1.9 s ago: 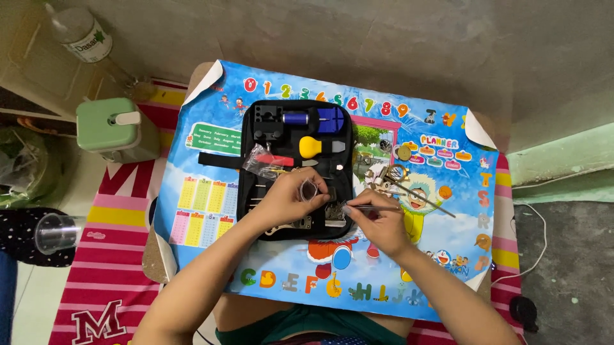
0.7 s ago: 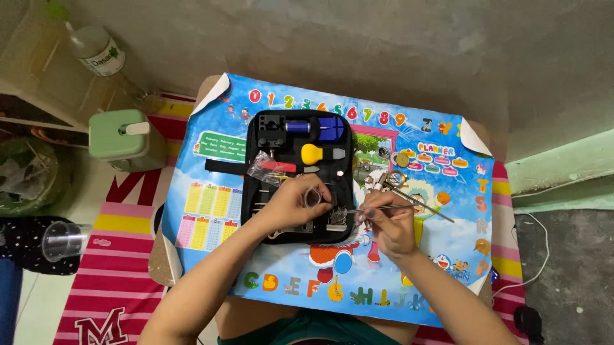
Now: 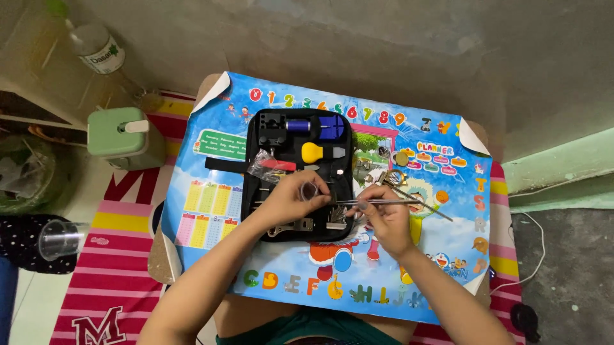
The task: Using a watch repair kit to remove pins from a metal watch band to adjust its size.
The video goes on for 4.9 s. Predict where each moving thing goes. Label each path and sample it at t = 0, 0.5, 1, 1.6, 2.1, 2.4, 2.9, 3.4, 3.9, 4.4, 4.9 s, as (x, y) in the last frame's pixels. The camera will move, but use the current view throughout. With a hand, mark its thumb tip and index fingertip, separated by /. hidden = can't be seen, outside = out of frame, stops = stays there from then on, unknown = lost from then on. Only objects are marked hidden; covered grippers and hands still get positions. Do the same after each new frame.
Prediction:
metal tweezers: (378, 201) (368, 216) (369, 213) (370, 201) (371, 210) (372, 213) (371, 213) (384, 205) (370, 205) (370, 214) (366, 216)
small clear round container: (309, 191) (309, 189) (308, 190) (317, 199) (310, 189) (311, 190) (310, 190) (313, 194) (320, 202) (311, 192) (312, 192)
right hand: (357, 202)/(359, 200) (343, 215)/(346, 218) (346, 212)/(347, 214) (359, 200)/(362, 198) (349, 212)/(351, 213) (349, 213)/(348, 215) (350, 212)/(350, 215) (364, 204)/(369, 209) (361, 202)/(365, 201) (346, 213)/(349, 215) (343, 214)/(346, 217)

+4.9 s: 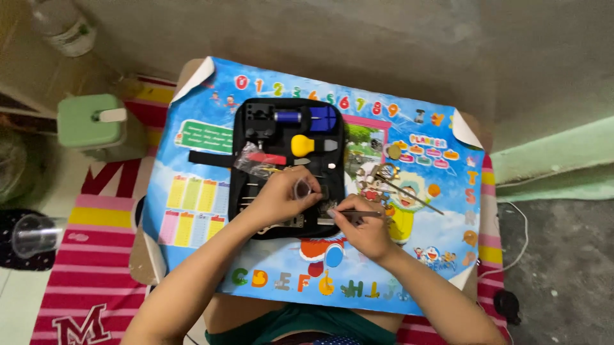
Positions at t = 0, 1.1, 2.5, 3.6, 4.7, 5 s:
metal tweezers: (357, 213) (359, 206) (373, 206) (360, 211) (368, 199) (363, 205)
small clear round container: (301, 189) (309, 200) (300, 186) (300, 190) stops
right hand: (334, 211)/(337, 214) (344, 204)/(349, 204) (352, 207)/(356, 207) (337, 214)/(338, 215) (343, 207)/(344, 209) (341, 210)/(342, 212)

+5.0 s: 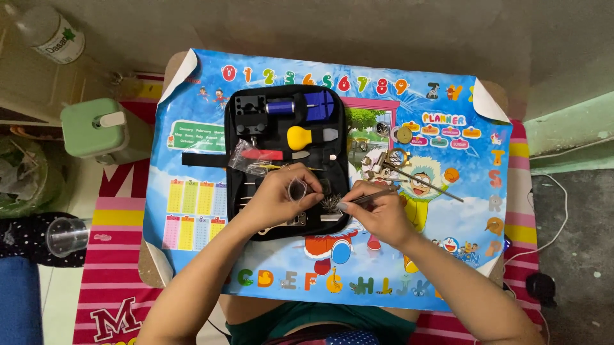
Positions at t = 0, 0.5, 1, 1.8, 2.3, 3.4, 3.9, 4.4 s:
metal tweezers: (366, 198) (366, 204) (364, 199) (366, 219) (361, 241) (388, 248) (398, 284) (366, 210)
small clear round container: (296, 190) (298, 189) (310, 199) (301, 193) (306, 202) (283, 176) (287, 180) (291, 185)
left hand: (319, 199)/(316, 194) (318, 199)/(317, 194) (322, 207)/(319, 201) (318, 202)/(313, 195) (323, 206)/(315, 204) (311, 186)/(300, 180) (314, 187)/(305, 179) (316, 198)/(309, 182)
right hand: (342, 204)/(344, 206) (343, 205)/(343, 209) (357, 197)/(360, 202) (353, 215)/(352, 214) (340, 237)/(344, 230) (396, 274)/(395, 281) (402, 291)/(408, 303) (341, 218)/(336, 211)

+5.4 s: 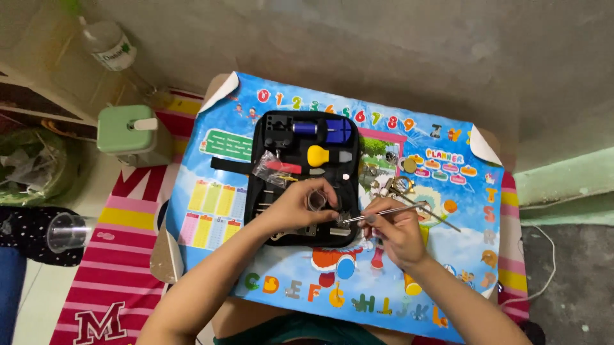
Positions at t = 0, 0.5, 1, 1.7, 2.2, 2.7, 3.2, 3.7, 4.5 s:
metal tweezers: (386, 212) (391, 197) (360, 218) (369, 202) (367, 213) (380, 200) (357, 205) (359, 249) (374, 203)
small clear round container: (317, 200) (308, 197) (305, 193) (318, 202) (306, 196) (310, 198) (322, 210) (288, 191) (293, 194)
left hand: (334, 219)/(331, 206) (331, 212)/(328, 202) (332, 206)/(328, 199) (331, 218)/(332, 211) (327, 207)/(328, 198) (328, 210)/(329, 203) (335, 222)/(335, 216) (306, 204)/(306, 198) (318, 209)/(309, 203)
right hand: (367, 215)/(366, 216) (364, 196)/(363, 194) (340, 218)/(341, 223) (354, 203)/(353, 199) (341, 215)/(343, 218) (352, 208)/(355, 212) (346, 209)/(346, 206) (345, 242)/(347, 237) (352, 202)/(350, 201)

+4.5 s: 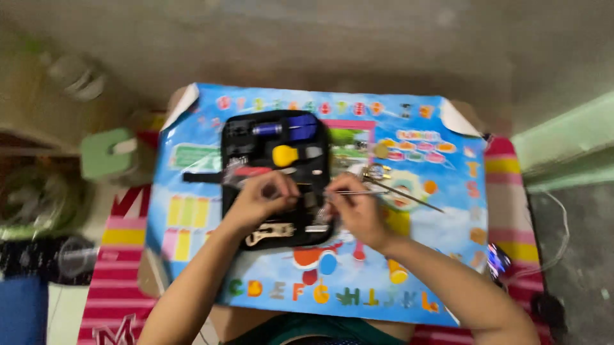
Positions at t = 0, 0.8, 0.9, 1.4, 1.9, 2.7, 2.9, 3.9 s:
metal tweezers: (351, 193) (335, 206) (334, 206) (346, 198) (353, 190) (351, 201) (341, 211) (334, 203)
small clear round container: (272, 192) (272, 188) (271, 188) (290, 203) (278, 189) (278, 190) (286, 203) (275, 188)
left hand: (298, 204)/(288, 199) (291, 199)/(291, 192) (291, 198)/(291, 192) (301, 213)/(300, 207) (297, 202)/(298, 195) (297, 203)/(297, 196) (302, 217)/(299, 210) (298, 202)/(297, 195)
right hand: (329, 194)/(327, 193) (311, 208)/(313, 208) (311, 209)/(313, 210) (335, 200)/(336, 200) (328, 195)/(330, 197) (329, 206)/(328, 208) (326, 213)/(327, 213) (312, 203)/(311, 208)

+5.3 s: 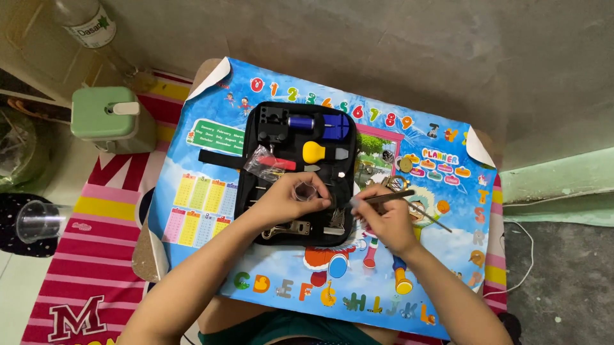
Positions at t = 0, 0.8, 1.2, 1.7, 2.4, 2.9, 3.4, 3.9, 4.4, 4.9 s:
metal tweezers: (380, 199) (366, 213) (369, 203) (385, 197) (354, 218) (352, 213) (365, 208) (383, 196) (366, 208) (378, 213)
small clear round container: (303, 191) (306, 193) (316, 201) (309, 196) (299, 185) (300, 186) (316, 205) (300, 184) (297, 183) (309, 195)
left hand: (326, 207)/(326, 199) (326, 207)/(326, 200) (329, 215)/(328, 209) (328, 209)/(328, 202) (324, 195)/(323, 188) (325, 197)/(324, 190) (331, 220)/(332, 213) (325, 198)/(323, 190) (322, 196)/(320, 188) (327, 210)/(327, 202)
right hand: (355, 203)/(355, 205) (345, 214)/(343, 218) (353, 206)/(353, 205) (364, 197)/(366, 200) (331, 217)/(324, 213) (331, 213)/(325, 213) (348, 209)/(349, 207) (360, 196)/(358, 197) (348, 217)/(344, 215) (361, 220)/(361, 218)

